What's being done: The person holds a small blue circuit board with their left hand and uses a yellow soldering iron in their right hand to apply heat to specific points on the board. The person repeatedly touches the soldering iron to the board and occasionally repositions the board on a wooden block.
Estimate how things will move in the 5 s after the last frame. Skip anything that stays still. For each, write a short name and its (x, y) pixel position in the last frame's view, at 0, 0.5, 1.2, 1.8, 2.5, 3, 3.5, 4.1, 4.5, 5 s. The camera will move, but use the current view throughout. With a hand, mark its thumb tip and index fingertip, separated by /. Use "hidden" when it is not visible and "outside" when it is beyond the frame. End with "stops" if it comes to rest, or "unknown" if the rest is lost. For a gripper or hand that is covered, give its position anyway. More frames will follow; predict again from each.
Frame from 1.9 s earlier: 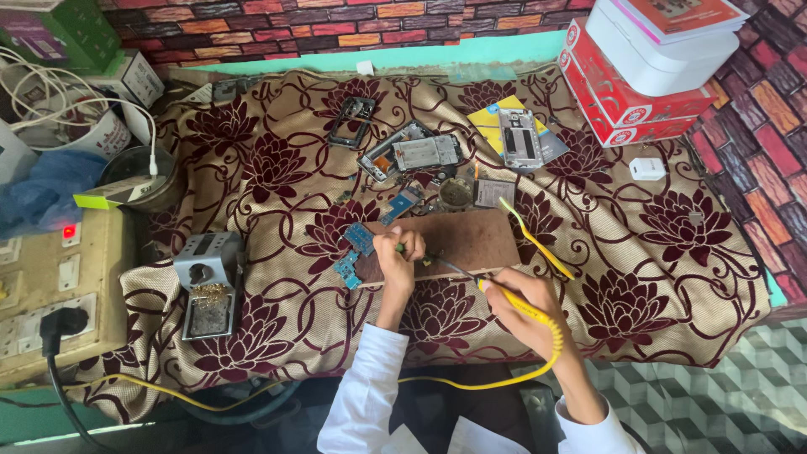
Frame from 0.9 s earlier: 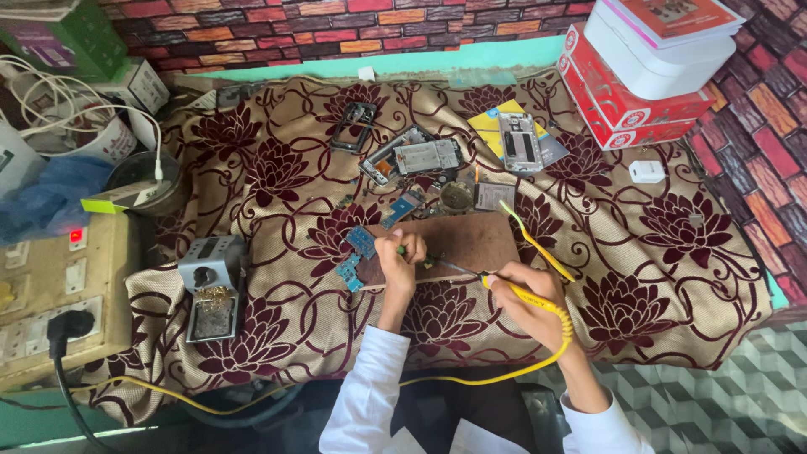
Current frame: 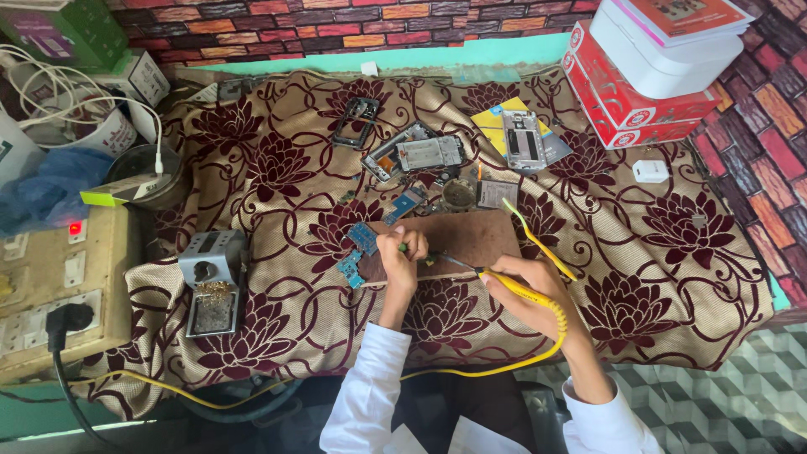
yellow soldering iron: (498, 279) (493, 259) (482, 251) (517, 235) (507, 209) (501, 212) (508, 212) (515, 264) (511, 267) (510, 269)
right hand: (485, 280)/(489, 280) (475, 257)/(497, 268) (466, 250)/(485, 255) (506, 231)/(509, 237) (496, 202)/(504, 209) (489, 208)/(499, 213) (498, 206)/(504, 212) (503, 262)/(507, 273) (500, 265)/(506, 276) (498, 266)/(503, 277)

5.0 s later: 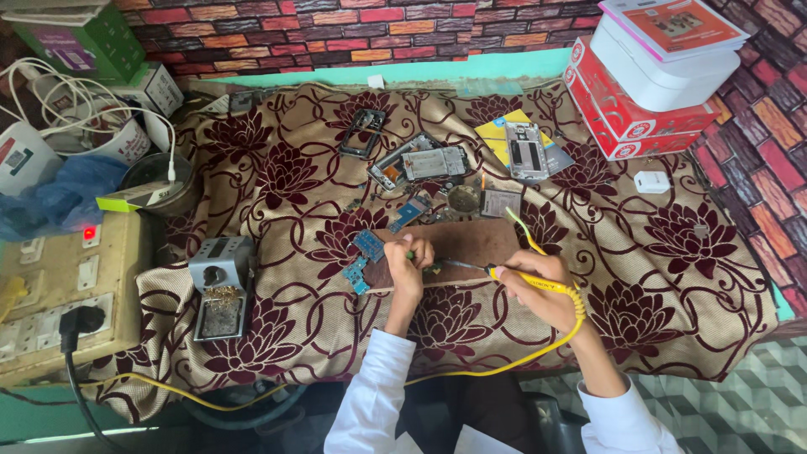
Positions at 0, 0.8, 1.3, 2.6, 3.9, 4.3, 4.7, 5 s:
yellow soldering iron: (511, 275) (510, 277) (506, 277) (508, 280) (516, 299) (512, 297) (510, 290) (508, 292)
right hand: (499, 272)/(504, 283) (500, 275)/(503, 283) (496, 278)/(500, 279) (496, 282)/(502, 284) (508, 297)/(506, 301) (503, 295)/(501, 299) (504, 284)/(504, 299) (496, 293)/(499, 290)

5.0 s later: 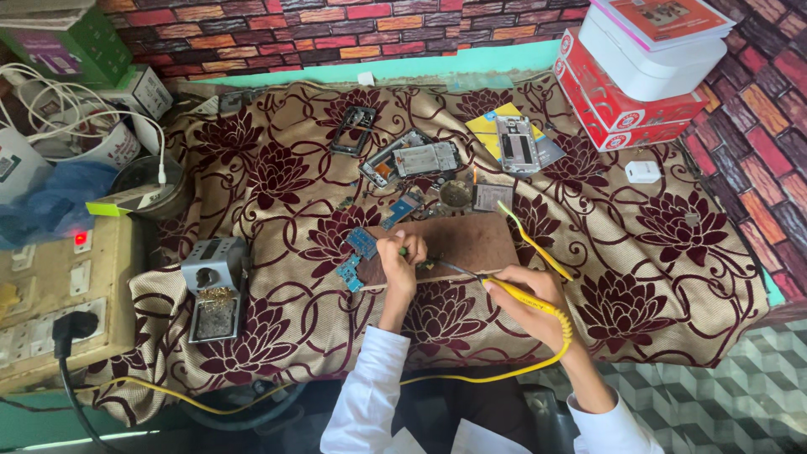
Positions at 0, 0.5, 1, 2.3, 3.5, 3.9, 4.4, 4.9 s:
yellow soldering iron: (502, 286) (502, 282) (504, 281) (501, 268) (496, 270) (517, 272) (501, 284) (496, 284)
right hand: (490, 288)/(493, 285) (491, 283)/(498, 290) (494, 276)/(501, 290) (485, 270)/(498, 275) (496, 284)/(489, 262) (520, 273)/(516, 271) (504, 284)/(501, 285) (501, 285)/(494, 284)

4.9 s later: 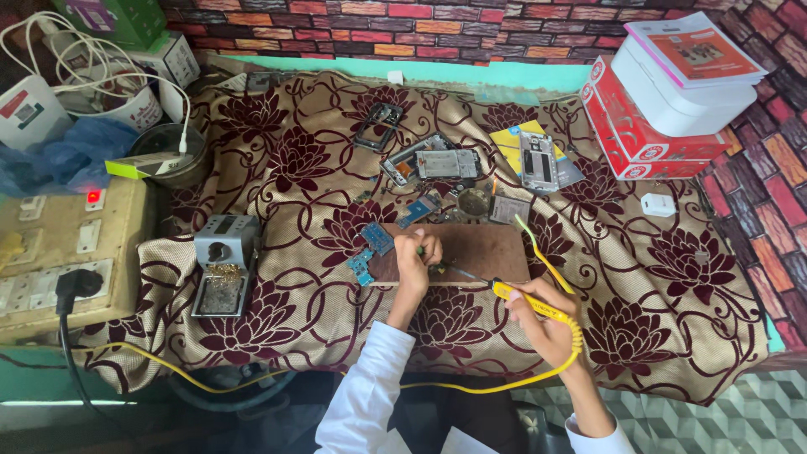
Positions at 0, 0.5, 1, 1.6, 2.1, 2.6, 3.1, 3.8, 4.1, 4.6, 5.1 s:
thin green-handled tool: (420, 251) (421, 252) (410, 253) (414, 262) (413, 262) (418, 263) (424, 266) stops
left hand: (417, 231)/(419, 260) (417, 231)/(418, 259) (404, 234)/(410, 261) (409, 243)/(412, 271) (408, 244)/(413, 271) (411, 247)/(417, 273) (420, 251)/(422, 276) stops
right hand: (516, 296)/(509, 294) (511, 293)/(513, 305) (514, 293)/(519, 306) (506, 296)/(512, 305) (508, 296)/(514, 305) (506, 299)/(506, 303) (514, 297)/(516, 305) (517, 287)/(529, 303) (516, 285)/(526, 299) (517, 279)/(531, 295) (505, 284)/(523, 292)

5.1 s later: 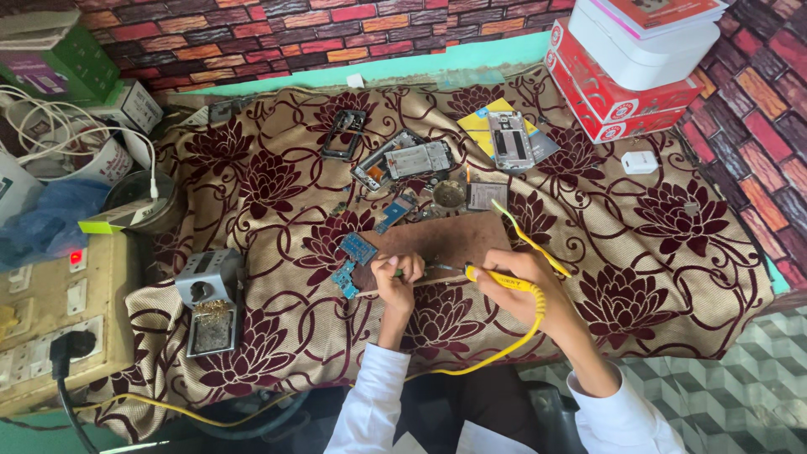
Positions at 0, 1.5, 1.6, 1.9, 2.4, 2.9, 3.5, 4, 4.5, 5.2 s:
thin green-handled tool: (398, 274) (401, 273) (401, 273) (400, 272) (405, 266) (385, 264) (394, 270) (401, 276) (403, 280) (400, 283)
left hand: (391, 259)/(398, 280) (394, 258)/(399, 280) (393, 258)/(398, 279) (393, 257)/(398, 278) (403, 240)/(406, 271) (379, 244)/(387, 273) (392, 234)/(392, 257) (392, 263)/(405, 282) (398, 265)/(407, 284) (393, 268)/(400, 288)

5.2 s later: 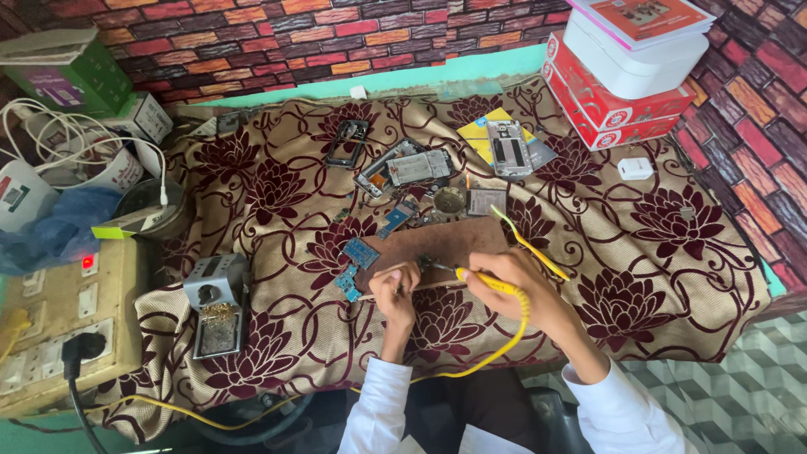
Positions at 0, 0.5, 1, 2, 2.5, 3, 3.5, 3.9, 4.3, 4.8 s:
yellow soldering iron: (474, 276) (479, 265) (484, 268) (486, 267) (487, 272) (490, 281) (488, 277) stops
thin green-handled tool: (401, 288) (400, 287) (400, 287) (401, 286) (398, 284) (389, 281) stops
left hand: (394, 272)/(402, 292) (395, 272)/(403, 291) (394, 271)/(403, 291) (394, 271)/(403, 291) (395, 268)/(400, 288) (380, 265)/(393, 287) (402, 284)/(408, 303) (392, 276)/(401, 297) (376, 271)/(389, 289) (382, 264)/(393, 286)
right hand: (466, 276)/(485, 281) (470, 262)/(490, 271) (478, 265)/(492, 274) (485, 262)/(494, 271) (484, 267)/(495, 276) (489, 278)/(497, 288) (485, 272)/(499, 282) stops

